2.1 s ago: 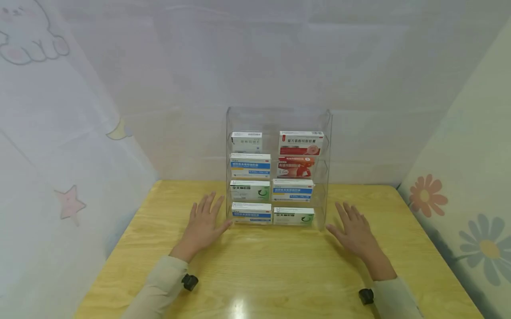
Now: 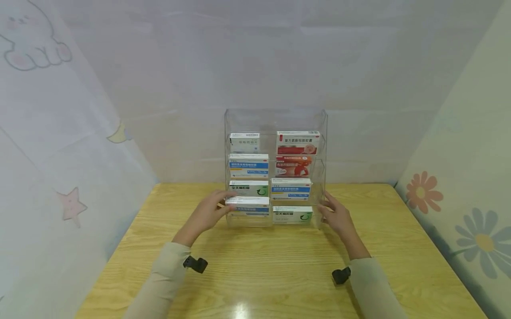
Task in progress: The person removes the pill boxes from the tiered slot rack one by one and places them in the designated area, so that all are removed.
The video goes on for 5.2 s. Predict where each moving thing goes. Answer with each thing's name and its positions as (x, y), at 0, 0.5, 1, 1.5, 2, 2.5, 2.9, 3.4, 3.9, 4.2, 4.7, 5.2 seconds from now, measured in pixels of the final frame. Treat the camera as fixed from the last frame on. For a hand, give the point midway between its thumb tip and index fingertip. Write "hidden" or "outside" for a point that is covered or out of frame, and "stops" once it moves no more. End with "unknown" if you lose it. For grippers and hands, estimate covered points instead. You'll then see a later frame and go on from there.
blue and white pill box: (248, 206) (232, 210) (216, 215) (202, 220) (198, 232) (206, 242) (210, 244) stops
left hand: (230, 202) (214, 205) (197, 209) (183, 214) (180, 223) (190, 230) (195, 230) (195, 229) (198, 218) (214, 217) (242, 214) (256, 210)

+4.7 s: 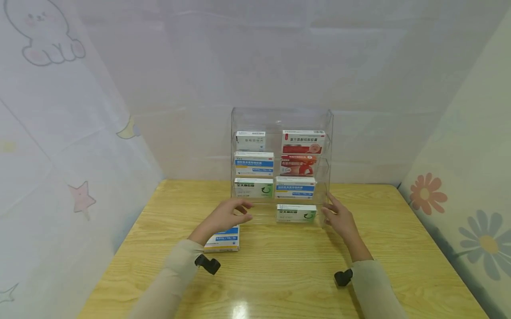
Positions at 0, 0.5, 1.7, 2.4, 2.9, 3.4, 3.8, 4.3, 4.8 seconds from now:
green and white pill box: (296, 214) (296, 214) (297, 214) (296, 214) (297, 211) (290, 215) (277, 220) (259, 231) (244, 246)
left hand: (247, 211) (261, 207) (275, 208) (277, 211) (278, 207) (270, 209) (257, 212) (239, 222) (224, 235)

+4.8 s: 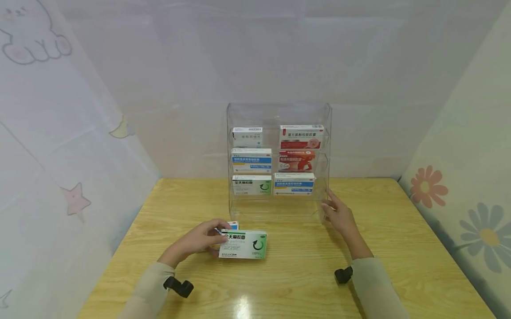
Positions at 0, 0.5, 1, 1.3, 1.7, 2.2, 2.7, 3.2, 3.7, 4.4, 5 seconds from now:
green and white pill box: (243, 245) (231, 253) (215, 262) (212, 264) stops
left hand: (223, 234) (210, 242) (195, 251) (191, 254) (189, 253) (186, 247) (189, 237) (204, 228) (216, 209) (224, 185) (233, 180)

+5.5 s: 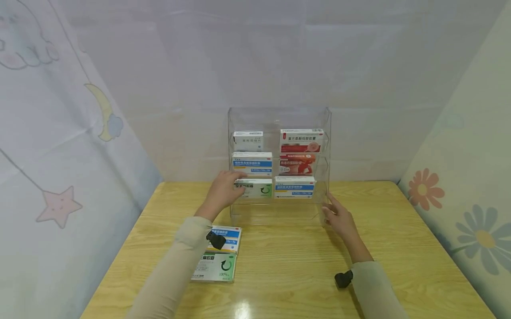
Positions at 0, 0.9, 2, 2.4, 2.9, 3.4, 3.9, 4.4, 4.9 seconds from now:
green and white pill box: (253, 189) (255, 190) (257, 181) (257, 178) (264, 189) (265, 203) (267, 217) (271, 232) (272, 237)
left hand: (240, 182) (243, 186) (246, 179) (245, 177) (251, 186) (251, 196) (255, 209) (260, 221) (261, 225)

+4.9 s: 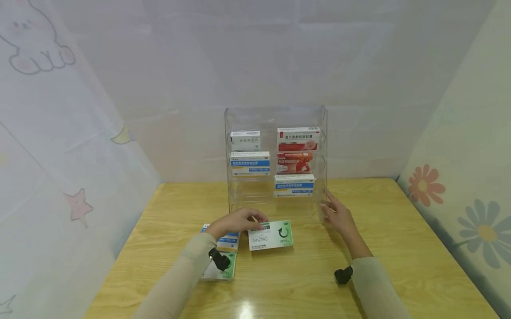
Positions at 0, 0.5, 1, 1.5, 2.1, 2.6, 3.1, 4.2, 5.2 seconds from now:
left hand: (259, 224) (259, 228) (257, 227) (261, 226) (268, 203) (269, 185) (274, 180) (278, 183) (271, 183)

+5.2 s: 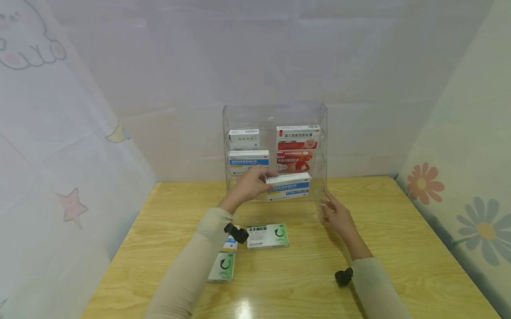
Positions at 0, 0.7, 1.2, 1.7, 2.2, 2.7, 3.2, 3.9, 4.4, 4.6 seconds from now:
blue and white pill box: (288, 187) (280, 206) (276, 223) (271, 239) (268, 253) (268, 261) (269, 265) stops
left hand: (270, 183) (262, 199) (258, 214) (253, 226) (249, 238) (249, 247) (250, 253) (249, 235) (241, 200) (236, 183)

